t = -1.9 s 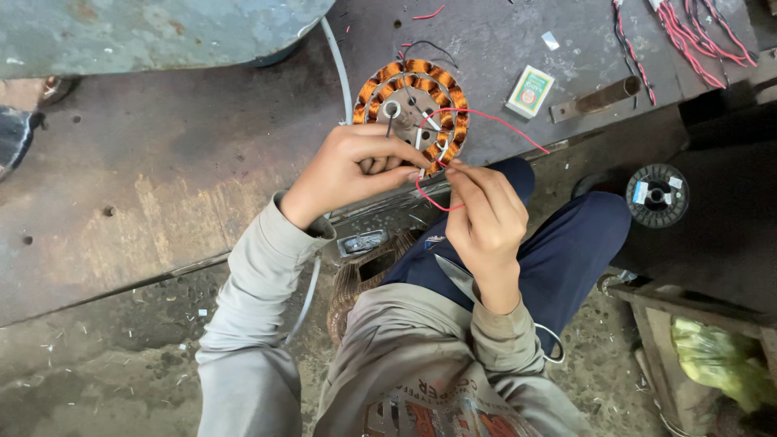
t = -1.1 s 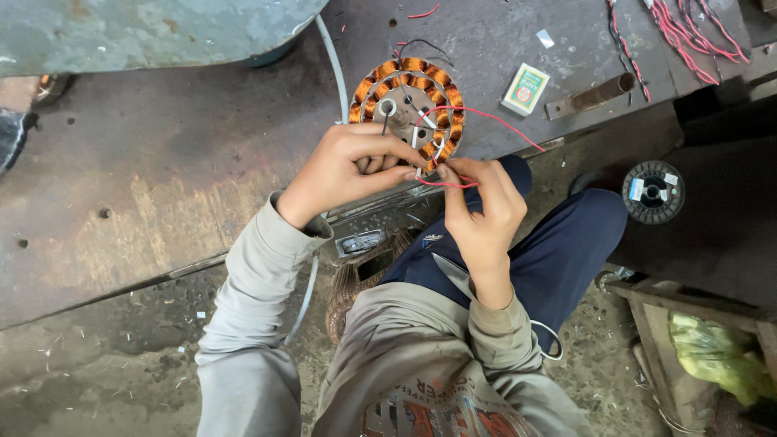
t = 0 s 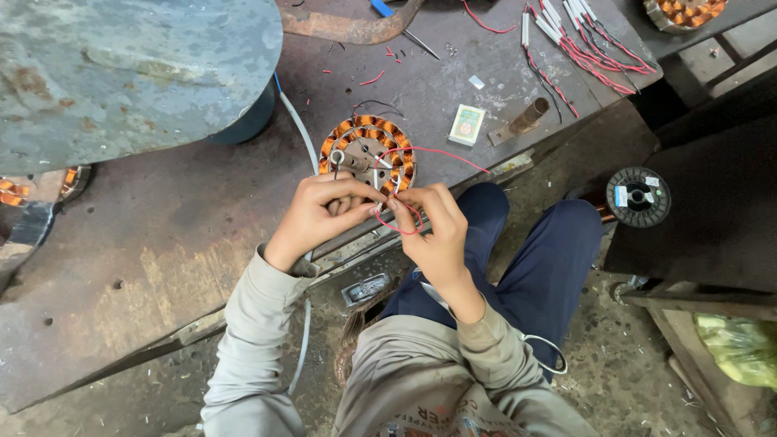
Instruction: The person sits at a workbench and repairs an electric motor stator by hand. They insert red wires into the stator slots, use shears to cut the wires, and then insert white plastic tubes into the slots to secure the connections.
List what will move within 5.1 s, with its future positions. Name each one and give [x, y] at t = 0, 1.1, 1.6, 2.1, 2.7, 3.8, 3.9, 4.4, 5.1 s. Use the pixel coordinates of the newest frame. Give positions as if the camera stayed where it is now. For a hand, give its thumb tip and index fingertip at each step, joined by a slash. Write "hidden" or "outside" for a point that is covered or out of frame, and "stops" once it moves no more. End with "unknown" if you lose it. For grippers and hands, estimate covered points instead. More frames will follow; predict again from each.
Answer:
copper-wound motor stator: [368, 163] [369, 163] [369, 164] [370, 163] [373, 165] [379, 170] stops
red lead wires: [401, 229] [401, 235] [403, 216] [403, 212] [387, 203] stops
left hand: [372, 211]/[379, 196] [372, 214]/[377, 200] [371, 204]/[377, 178] [372, 190]/[379, 169] [368, 194]/[369, 184] [360, 188]/[358, 182] [361, 187]/[357, 183] [359, 189]/[364, 180] [376, 205]/[369, 188]
right hand: [395, 200]/[402, 195] [410, 213]/[413, 206] [411, 212]/[414, 202] [407, 210]/[408, 198] [400, 213]/[402, 206] [393, 225]/[392, 212] [399, 222]/[397, 208] [400, 209]/[402, 195] [394, 196]/[401, 191]

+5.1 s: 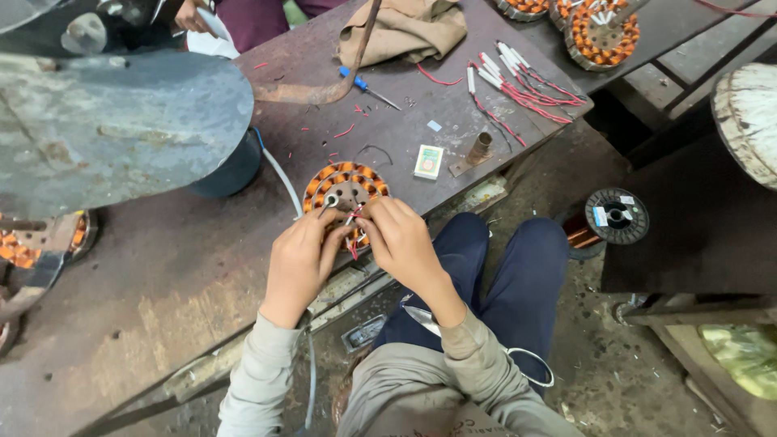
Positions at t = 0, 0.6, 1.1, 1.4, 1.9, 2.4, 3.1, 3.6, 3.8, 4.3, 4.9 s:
red lead wires: [356, 231] [363, 220] [377, 209] [374, 209] [381, 208] [361, 217] [356, 220] [344, 222] [345, 219] [360, 218] [356, 219]
left hand: [345, 231]/[336, 216] [347, 256]/[346, 247] [339, 257]/[323, 246] [335, 248]/[321, 243] [334, 252]/[327, 245] [315, 244]/[309, 237] [317, 242]/[306, 241] [309, 234]/[303, 234] [306, 233]/[304, 227] [307, 249]/[319, 231] [321, 240]/[322, 231]
right hand: [361, 221]/[367, 216] [377, 207]/[376, 207] [399, 193]/[394, 199] [398, 192]/[393, 196] [400, 194]/[395, 199] [377, 212]/[378, 215] [373, 214]/[375, 218] [359, 220]/[360, 222] [355, 222]/[355, 223] [371, 206]/[372, 209] [369, 208]/[370, 213]

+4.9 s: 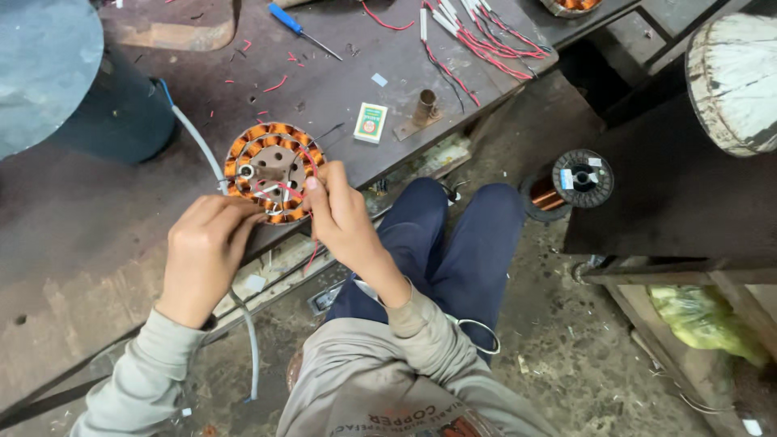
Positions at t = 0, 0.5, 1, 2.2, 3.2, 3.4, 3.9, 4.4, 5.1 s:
copper-wound motor stator: [274, 172] [267, 180] [268, 184] [274, 180] [271, 182] [272, 181] [271, 183] stops
red lead wires: [299, 197] [298, 207] [300, 222] [297, 233] [290, 235] stops
left hand: [257, 220]/[257, 210] [255, 229]/[245, 222] [262, 212]/[251, 213] [271, 206]/[258, 206] [250, 222]/[247, 210] [266, 215]/[259, 210] [271, 209]/[255, 200] [251, 220]/[242, 202] [269, 218]/[258, 193]
right hand: [311, 184]/[315, 189] [308, 186]/[312, 191] [325, 170]/[337, 160] [314, 188]/[322, 153] [314, 187]/[319, 151] [315, 188]/[322, 153] [312, 193]/[318, 158] [313, 197]/[327, 189] [298, 208]/[282, 183]

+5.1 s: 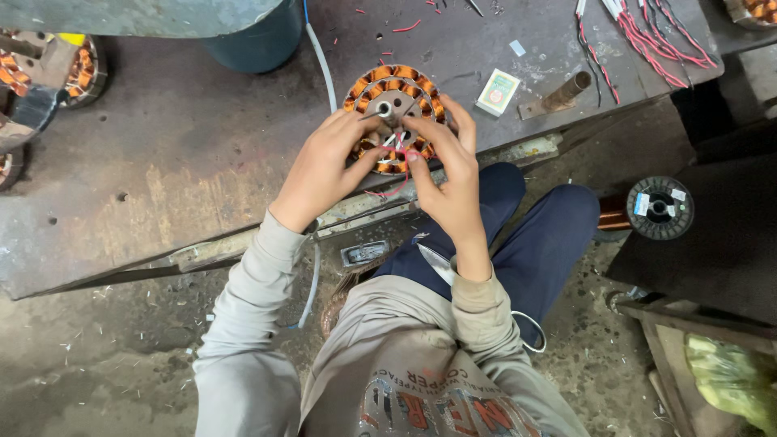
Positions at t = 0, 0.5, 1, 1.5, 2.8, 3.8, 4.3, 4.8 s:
large metal shears: [443, 269] [443, 269] [443, 269] [443, 269] [469, 295] [486, 207] [482, 111] [482, 133]
red lead wires: [401, 178] [395, 193] [395, 204] [413, 170] [433, 101] [441, 43] [447, 59] [447, 67]
left hand: [382, 155]/[382, 125] [393, 165]/[404, 141] [378, 190]/[396, 174] [396, 163]/[409, 139] [412, 96]/[430, 85] [427, 66]/[434, 59] [416, 82]/[432, 65] [423, 89]/[436, 73]
right hand: [412, 153]/[409, 122] [416, 187]/[406, 179] [411, 174]/[405, 142] [413, 162]/[414, 149] [480, 343]/[491, 309] [451, 262]/[477, 235] [449, 180]/[512, 149] [472, 176]/[508, 177]

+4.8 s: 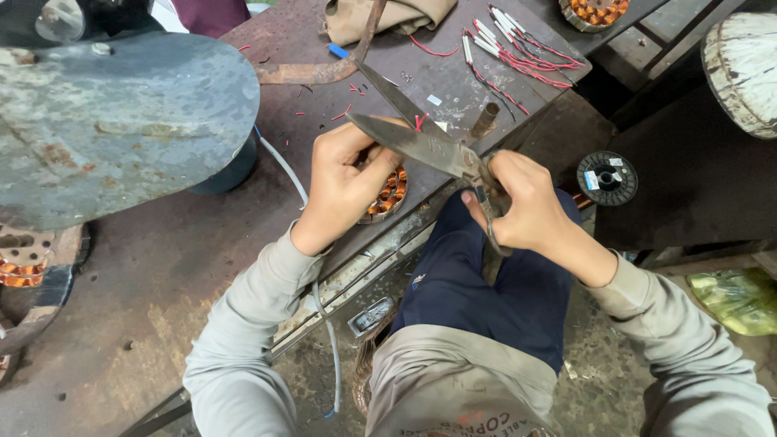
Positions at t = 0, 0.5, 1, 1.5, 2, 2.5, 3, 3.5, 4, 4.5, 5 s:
large metal shears: [465, 163] [462, 173] [469, 159] [467, 147] [478, 159] [474, 170] [499, 165] [482, 163] [480, 156] [518, 117] [435, 121]
red lead wires: [416, 124] [392, 145] [406, 124] [413, 122] [419, 124] [425, 136] [423, 133] [427, 138] [423, 127] [417, 134] [424, 135]
left hand: [402, 147]/[408, 131] [403, 137]/[401, 131] [388, 139]/[407, 125] [389, 143]/[408, 135] [405, 152]/[411, 144] [421, 148]/[417, 144] [405, 144]/[412, 130] [418, 149]/[416, 140] [403, 152]/[414, 136] [409, 143]/[412, 128] [416, 144]/[423, 133]
right hand: [465, 198]/[497, 187] [464, 205]/[490, 196] [468, 200]/[494, 175] [480, 192]/[499, 165] [503, 202]/[518, 185] [463, 205]/[496, 177] [481, 198]/[525, 178] [475, 198]/[512, 166] [508, 194]/[520, 175] [491, 165]/[516, 167] [437, 153]/[441, 158]

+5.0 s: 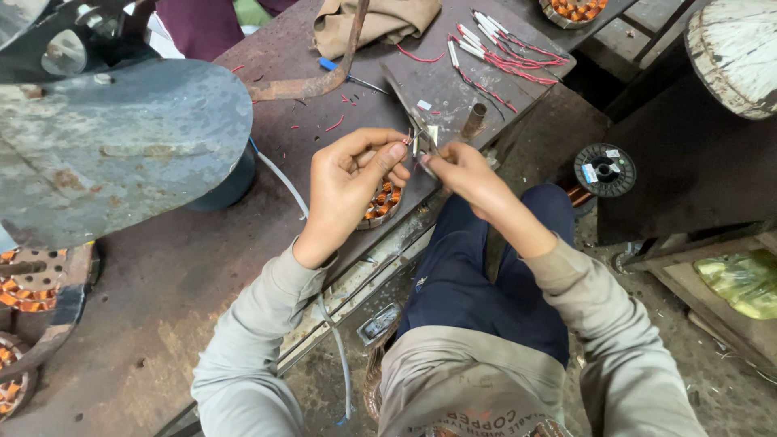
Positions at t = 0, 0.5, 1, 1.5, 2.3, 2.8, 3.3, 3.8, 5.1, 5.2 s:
large metal shears: [419, 127] [405, 125] [406, 118] stops
red lead wires: [406, 141] [397, 148] [411, 176] [412, 170] [416, 172] [427, 190] [428, 185] [422, 185] [429, 188] [435, 190]
left hand: [398, 150]/[404, 139] [393, 154]/[399, 151] [405, 174]/[410, 176] [404, 172]/[409, 170] [410, 177]/[410, 170] [417, 187]/[417, 183] [419, 193]/[417, 183] [418, 193]/[414, 188] [423, 196]/[421, 186] [423, 199]/[421, 187]
right hand: [424, 158]/[429, 163] [413, 169]/[410, 134] [418, 178]/[425, 165] [444, 163]/[437, 152] [452, 173]/[454, 168] [436, 190]/[437, 182] [453, 184]/[449, 191] [432, 194]/[432, 180] [442, 190]/[438, 184] [444, 194]/[445, 188]

